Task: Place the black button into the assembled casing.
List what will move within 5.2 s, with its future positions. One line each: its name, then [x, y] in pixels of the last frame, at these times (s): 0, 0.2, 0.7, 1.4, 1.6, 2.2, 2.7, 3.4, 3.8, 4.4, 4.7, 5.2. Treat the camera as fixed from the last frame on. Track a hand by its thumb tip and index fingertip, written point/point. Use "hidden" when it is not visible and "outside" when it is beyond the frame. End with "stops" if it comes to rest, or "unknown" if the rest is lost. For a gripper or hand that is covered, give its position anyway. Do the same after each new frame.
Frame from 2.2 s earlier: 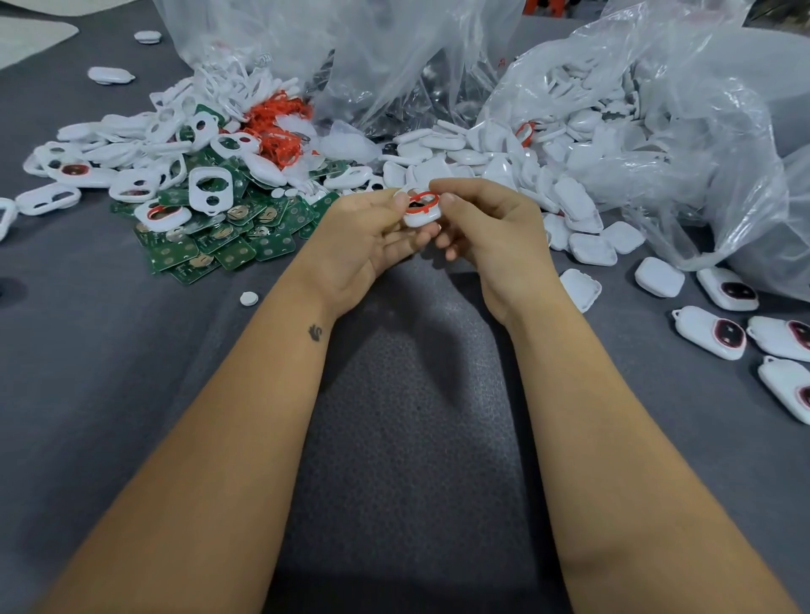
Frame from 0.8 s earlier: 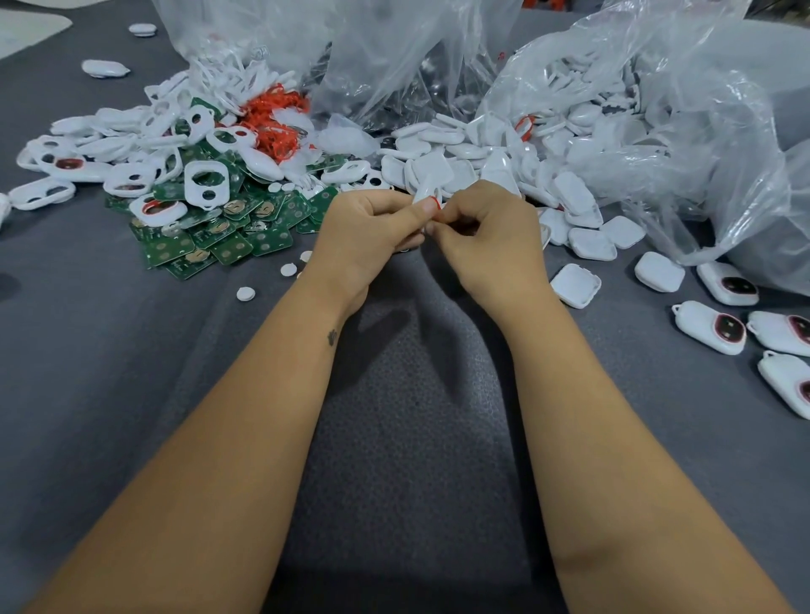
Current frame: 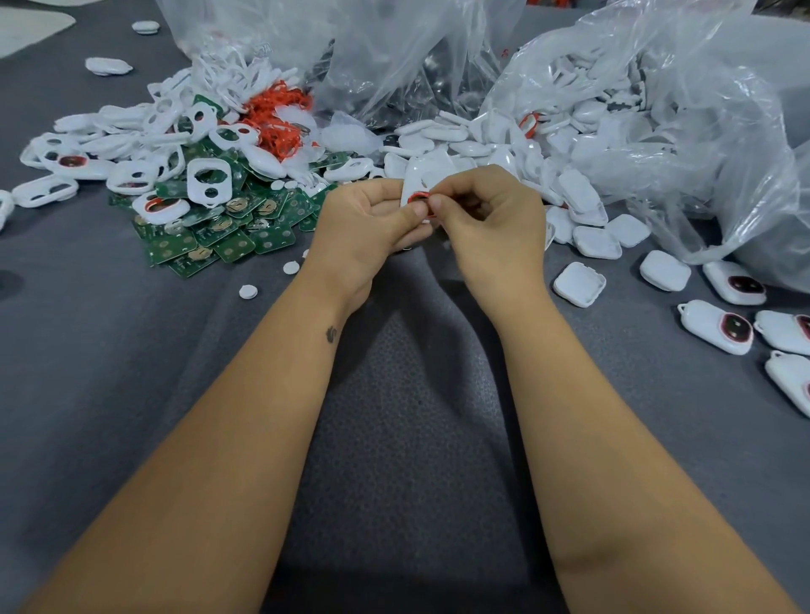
white front casing: [419, 190] [420, 190] [435, 188] [426, 181] [426, 180] [432, 183] [418, 184] [407, 214] [407, 213] [409, 181] [424, 182] [416, 178]
red plastic ring: [420, 199] [421, 200] [437, 198] [435, 198] [434, 195] [439, 193] [427, 196] [414, 197] [419, 198] [420, 196] hidden hidden
left hand: [422, 211]/[430, 191] [423, 214]/[431, 191] [436, 211]/[447, 193] [427, 197]/[437, 192] [425, 197]/[434, 190] [430, 197]/[440, 187] [416, 198]/[429, 198] [404, 187]/[421, 199] [404, 187]/[421, 201] [415, 192]/[420, 191] [426, 201]/[431, 193] [419, 192]/[417, 206]
right hand: [435, 206]/[430, 200] [437, 211]/[432, 207] [439, 208]/[447, 201] [442, 194]/[442, 201] [441, 189]/[443, 201] [443, 192]/[444, 210] [435, 194]/[437, 212] [426, 214]/[422, 214] [416, 212]/[412, 198] [429, 189]/[426, 196] [443, 190]/[439, 203] [438, 192]/[431, 202]

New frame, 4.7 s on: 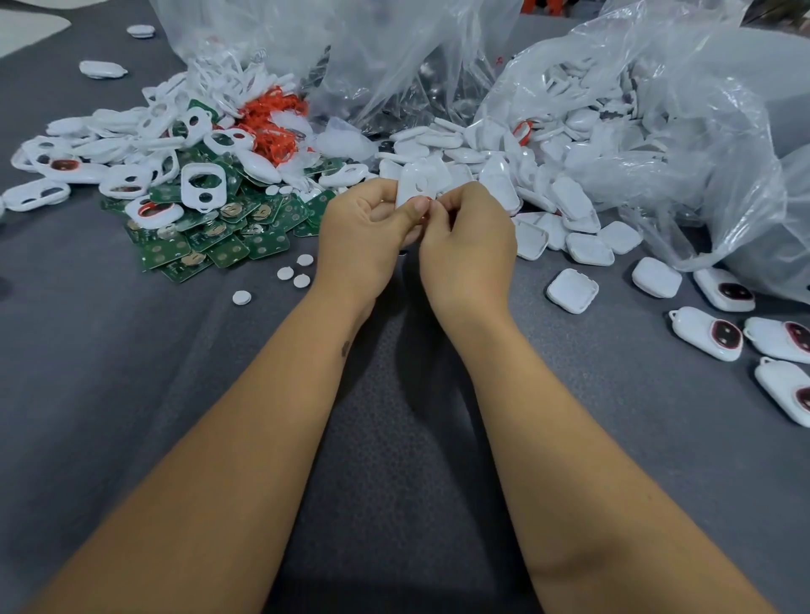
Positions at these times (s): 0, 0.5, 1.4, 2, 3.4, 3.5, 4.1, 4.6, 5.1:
white front casing: [419, 189] [410, 184] [421, 200] [427, 190] [324, 170] [334, 173] [399, 197] [402, 188] [383, 180]
red plastic ring: hidden hidden [422, 199] [427, 200] hidden hidden [401, 203] [405, 208] hidden
black oval button: hidden hidden hidden hidden [392, 237] [399, 221] [436, 180] [415, 202] [391, 191]
left hand: [420, 208]/[426, 200] [414, 199]/[412, 213] [408, 194]/[427, 193] [404, 190]/[431, 193] [333, 174]/[347, 168] [341, 176]/[347, 178] [390, 195]/[405, 192] [406, 205]/[422, 197] [398, 205]/[406, 182]
right hand: [438, 197]/[434, 209] [432, 199]/[426, 208] [435, 204]/[432, 200] [438, 191]/[426, 197] [392, 243]/[391, 244] [407, 222]/[393, 230] [438, 194]/[442, 180] [435, 215]/[417, 200] [427, 216]/[400, 182]

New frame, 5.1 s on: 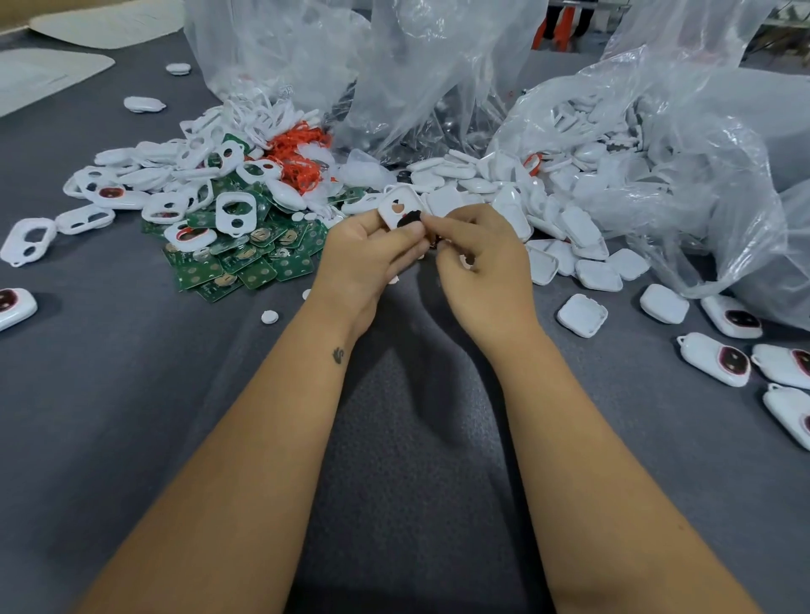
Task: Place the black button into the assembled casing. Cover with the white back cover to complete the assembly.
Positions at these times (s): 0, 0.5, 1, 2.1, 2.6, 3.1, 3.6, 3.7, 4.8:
white front casing: [402, 210] [351, 200] [370, 204] [423, 234] [419, 236] [425, 240] [307, 199] [284, 200] [411, 239]
black oval button: [410, 220] [361, 207] [380, 213] hidden [425, 245] [430, 246] [319, 206] [299, 207] [415, 247]
translucent silicone pad: [366, 172] [366, 172] [366, 172] [366, 172] [366, 172] [366, 172] [366, 172] [366, 172] [453, 211]
left hand: [416, 233]/[423, 212] [369, 214]/[376, 207] [378, 215]/[389, 206] [430, 246]/[449, 237] [417, 247]/[431, 245] [426, 225]/[450, 228] [306, 196]/[319, 197] [285, 201]/[296, 214] [410, 231]/[424, 219]
right hand: [443, 244]/[419, 212] [459, 240]/[439, 224] [415, 248]/[417, 255] [440, 234]/[428, 225] [446, 247]/[415, 223] [467, 241]/[428, 227] [393, 204]/[365, 195] [365, 188]/[338, 176] [476, 206]/[459, 208]

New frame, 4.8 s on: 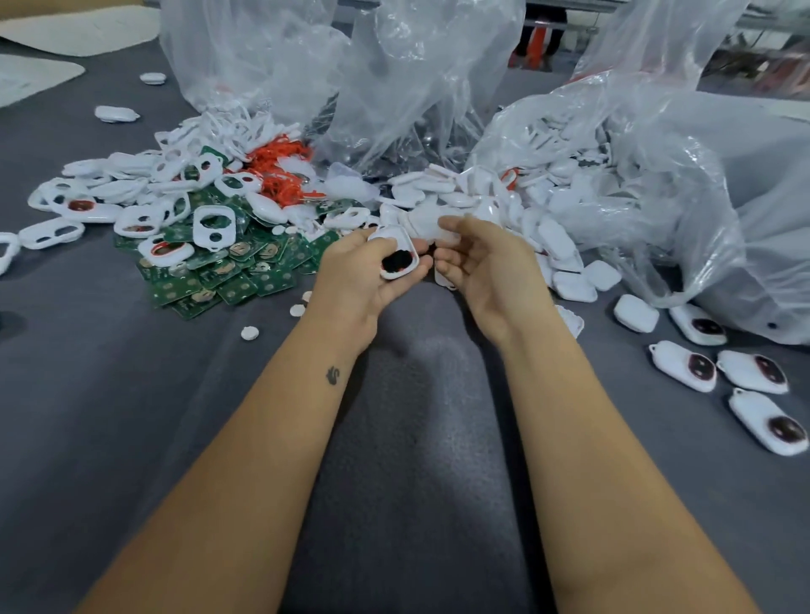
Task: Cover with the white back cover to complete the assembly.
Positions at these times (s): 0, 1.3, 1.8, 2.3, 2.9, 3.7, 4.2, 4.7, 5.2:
white front casing: [394, 253] [408, 239] [416, 248] [415, 245] [414, 250] [258, 201] [231, 208] [359, 228] [389, 236]
black oval button: [397, 261] [417, 242] [423, 252] [425, 249] [422, 250] [266, 200] [237, 207] [371, 228] [397, 235]
translucent silicone pad: [434, 225] [437, 216] [422, 229] [417, 243] [414, 250] [260, 201] [232, 208] [362, 228] [390, 236]
green circuit board: hidden hidden hidden hidden hidden hidden [298, 259] [427, 232] [448, 247]
left hand: [392, 246]/[406, 234] [398, 248]/[398, 231] [408, 261]/[422, 235] [402, 258]/[419, 237] [400, 248]/[410, 238] [241, 201]/[254, 192] [223, 211]/[229, 203] [366, 232]/[371, 221] [378, 230]/[393, 223]
right hand: [457, 221]/[440, 223] [450, 227]/[452, 225] [440, 237]/[437, 236] [436, 253]/[437, 261] [433, 233]/[436, 240] [307, 276]/[295, 262] [307, 245]/[320, 272] [440, 227]/[421, 234] [454, 247]/[446, 225]

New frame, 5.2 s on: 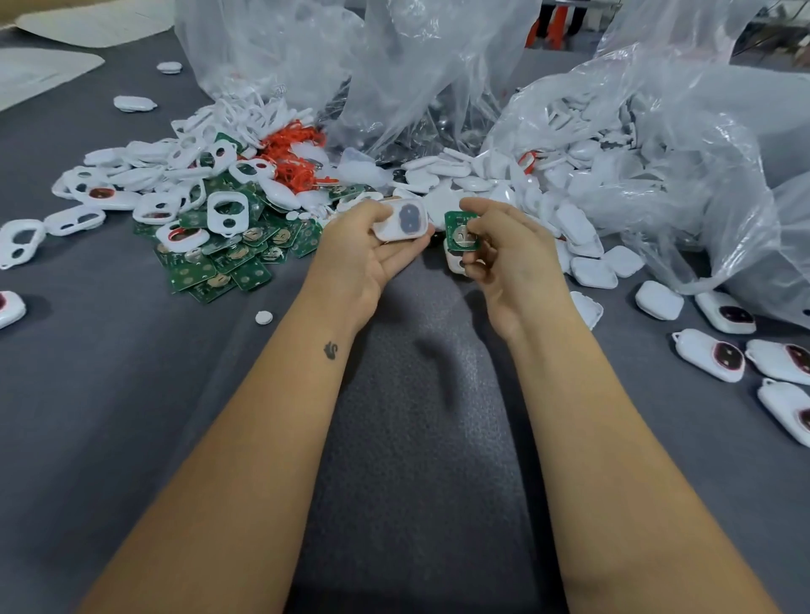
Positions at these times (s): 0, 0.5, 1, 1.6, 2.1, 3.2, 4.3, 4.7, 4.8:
white front casing: [401, 220] [412, 235] [418, 240] [418, 244] [419, 242] [416, 237] [400, 232] stops
green circuit board: [462, 230] [436, 226] [426, 238] [424, 243] [431, 241] [420, 231] [406, 229] stops
white front casing: [456, 260] [456, 260] [456, 260] [456, 260] [456, 260] [456, 260] [462, 239] [454, 204] [454, 204]
left hand: [391, 214]/[406, 207] [398, 226]/[429, 221] [408, 229]/[442, 228] [413, 237]/[439, 233] [409, 237]/[440, 233] [430, 237]/[442, 229] [409, 225]/[418, 220] stops
right hand: [468, 231]/[459, 207] [454, 222]/[456, 213] [442, 226]/[442, 226] [444, 231]/[440, 234] [452, 233]/[448, 232] [432, 233]/[446, 233] [476, 228]/[464, 234] [540, 239]/[524, 218] [516, 270]/[518, 246]

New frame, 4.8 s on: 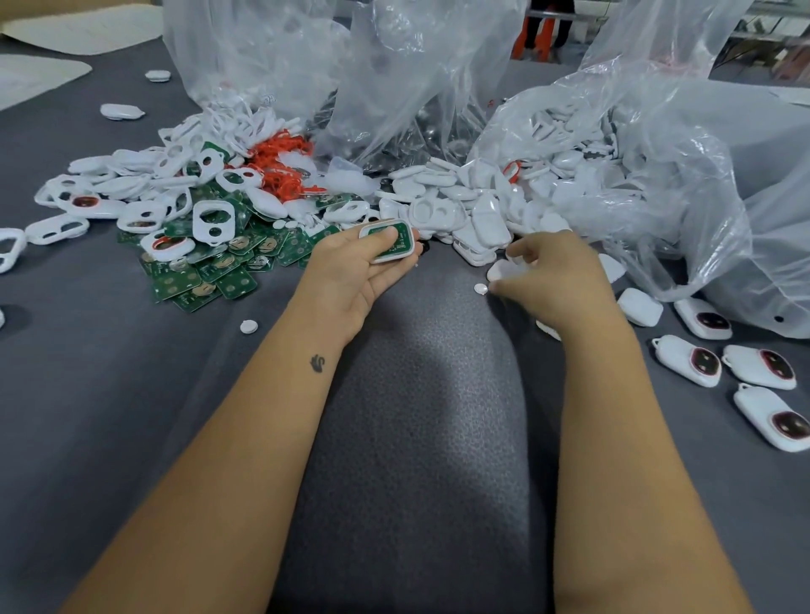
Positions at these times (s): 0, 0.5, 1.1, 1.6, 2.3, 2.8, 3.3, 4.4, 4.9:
white front casing: [387, 241] [389, 241] [393, 242] [393, 240] [391, 237] [401, 246] [408, 258] [411, 250] [416, 255]
white back cover: [508, 272] [492, 236] [478, 207] [457, 229] [445, 226] [437, 227] [411, 250] [412, 244] [416, 252]
left hand: [396, 234]/[404, 228] [397, 236]/[405, 230] [401, 237]/[409, 229] [401, 234]/[407, 227] [399, 231]/[406, 223] [372, 217]/[414, 228] [380, 221]/[431, 235] [407, 234]/[429, 225] [415, 240]/[425, 231]
right hand: [501, 278]/[503, 254] [494, 247]/[488, 209] [481, 213]/[464, 188] [458, 233]/[454, 209] [442, 248]/[438, 236] [445, 230]/[454, 208] [424, 240]/[423, 218] [435, 226]/[417, 252] [429, 240]/[411, 247]

